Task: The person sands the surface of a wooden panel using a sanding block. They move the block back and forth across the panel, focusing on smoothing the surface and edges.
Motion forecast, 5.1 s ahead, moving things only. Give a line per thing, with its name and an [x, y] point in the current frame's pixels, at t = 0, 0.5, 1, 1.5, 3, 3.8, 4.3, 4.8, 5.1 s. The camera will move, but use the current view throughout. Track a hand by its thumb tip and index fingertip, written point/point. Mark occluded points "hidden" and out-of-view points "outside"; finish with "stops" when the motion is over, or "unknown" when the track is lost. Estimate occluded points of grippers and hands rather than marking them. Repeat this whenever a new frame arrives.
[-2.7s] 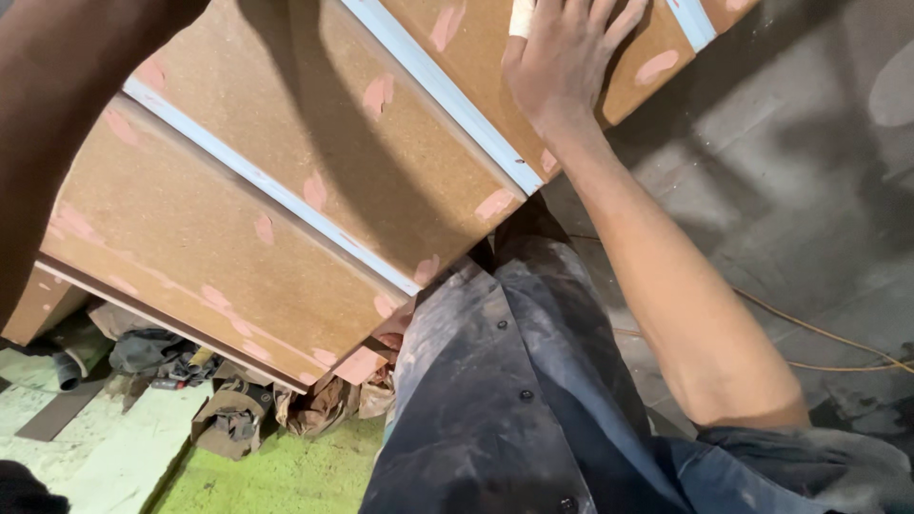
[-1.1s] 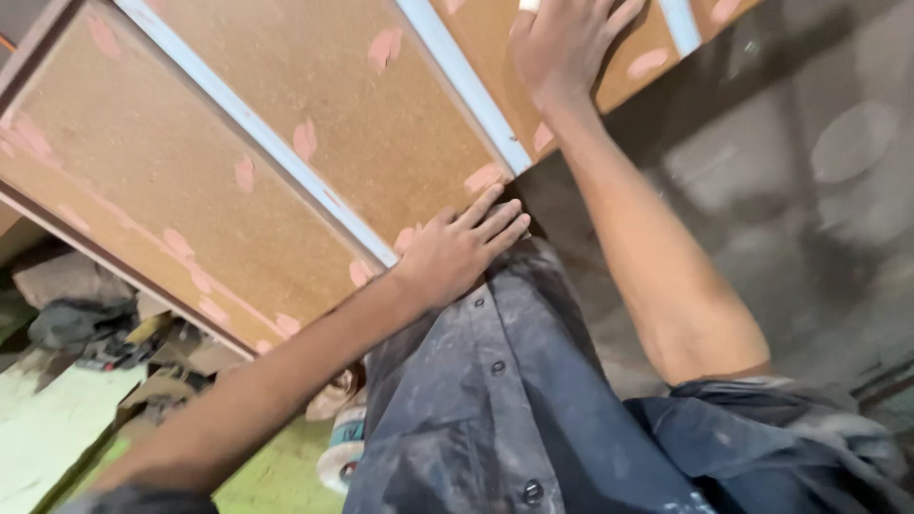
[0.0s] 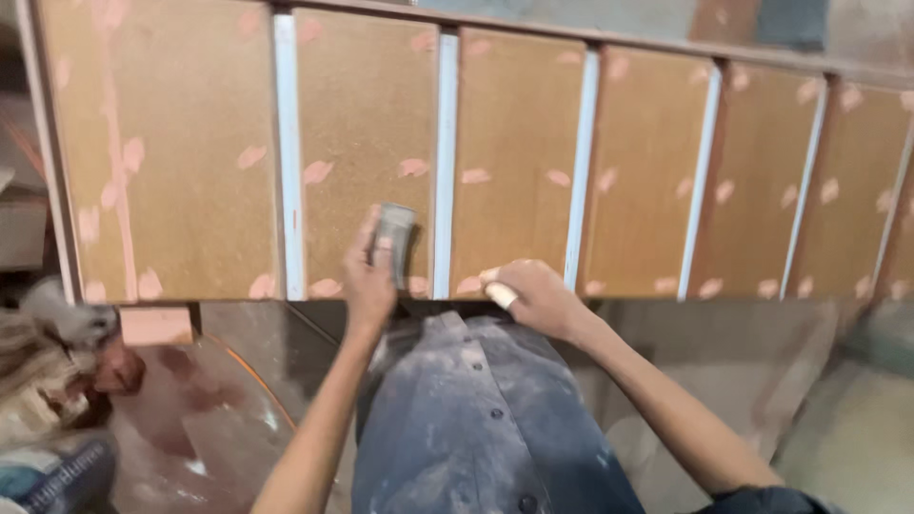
small grey sanding block: [393, 240] [482, 185] [468, 69] [472, 58] [485, 64] [480, 200] [475, 196] [479, 221] [449, 303]
left hand: [388, 236]/[381, 207] [476, 210]/[469, 178] [475, 106]/[465, 77] [473, 83]/[466, 61] [486, 89]/[480, 69] [475, 207]/[470, 186] [475, 229]/[472, 209] [470, 240]/[467, 221] [452, 313]/[446, 294]
right hand: [498, 292]/[489, 286] [505, 118]/[504, 88] [494, 113]/[501, 76] [507, 91]/[511, 55] [520, 87]/[527, 51] [512, 88]/[520, 47] [501, 81]/[517, 34] [492, 85]/[506, 37] [484, 87]/[496, 44]

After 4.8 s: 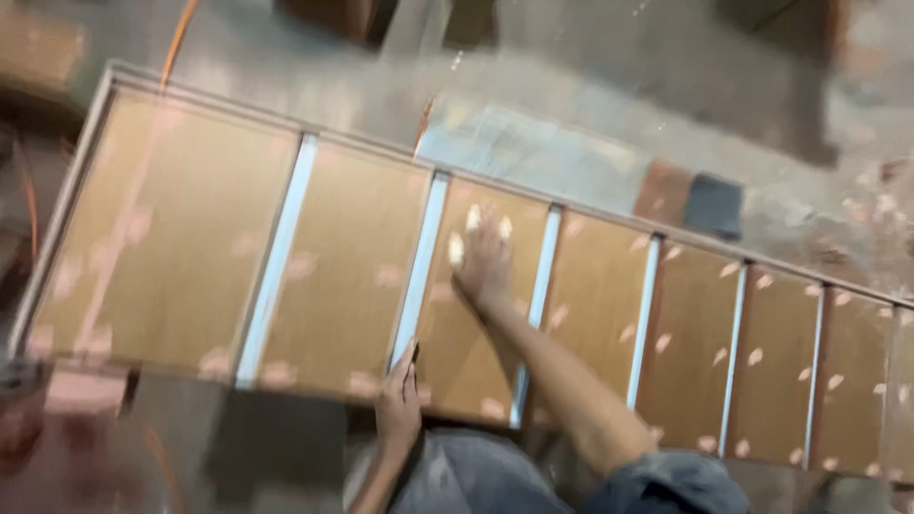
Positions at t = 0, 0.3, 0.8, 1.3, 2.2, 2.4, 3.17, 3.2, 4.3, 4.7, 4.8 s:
small grey sanding block: [414, 356] [360, 437] [421, 317] hidden hidden hidden [445, 179] [444, 177] [432, 183] [436, 179] [450, 179]
left hand: [400, 373]/[403, 353] [359, 449]/[360, 425] [420, 342]/[417, 319] [401, 371]/[403, 344] [432, 253]/[424, 224] [430, 241]/[423, 210] [443, 195]/[439, 171] [440, 190]/[434, 165] [442, 185]/[434, 183] [440, 182]/[435, 169] [446, 182]/[446, 175]
right hand: [454, 240]/[473, 208] [448, 240]/[465, 210] [451, 246]/[466, 217] [452, 248]/[468, 220] [450, 247]/[464, 217] [451, 244]/[463, 215] [446, 246]/[466, 213] stops

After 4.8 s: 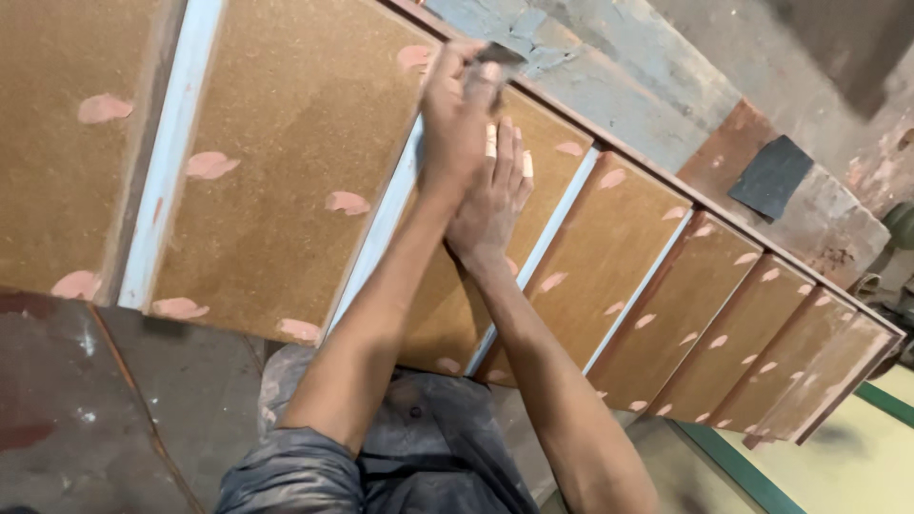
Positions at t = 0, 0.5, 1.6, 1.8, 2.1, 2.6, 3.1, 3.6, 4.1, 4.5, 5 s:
small grey sanding block: [491, 67] [478, 59] [492, 60] [454, 157] [449, 163] [303, 388] [330, 303] [336, 259] [297, 290] [296, 319] [309, 268]
left hand: [483, 72]/[488, 57] [481, 61]/[460, 20] [474, 100]/[473, 56] [449, 147]/[453, 99] [436, 184]/[440, 139] [300, 398]/[298, 377] [308, 343]/[321, 341] [236, 356]/[243, 339] [226, 361]/[213, 334] [228, 368]/[217, 337] [282, 372]/[247, 323]
right hand: [440, 171]/[496, 123] [452, 169]/[494, 122] [468, 157]/[494, 121] [477, 158]/[493, 120] [483, 156]/[495, 122] [455, 167]/[472, 135] [356, 322]/[337, 282] [346, 302]/[322, 263] [299, 339]/[278, 296] [314, 355]/[293, 318] [328, 305]/[309, 257]

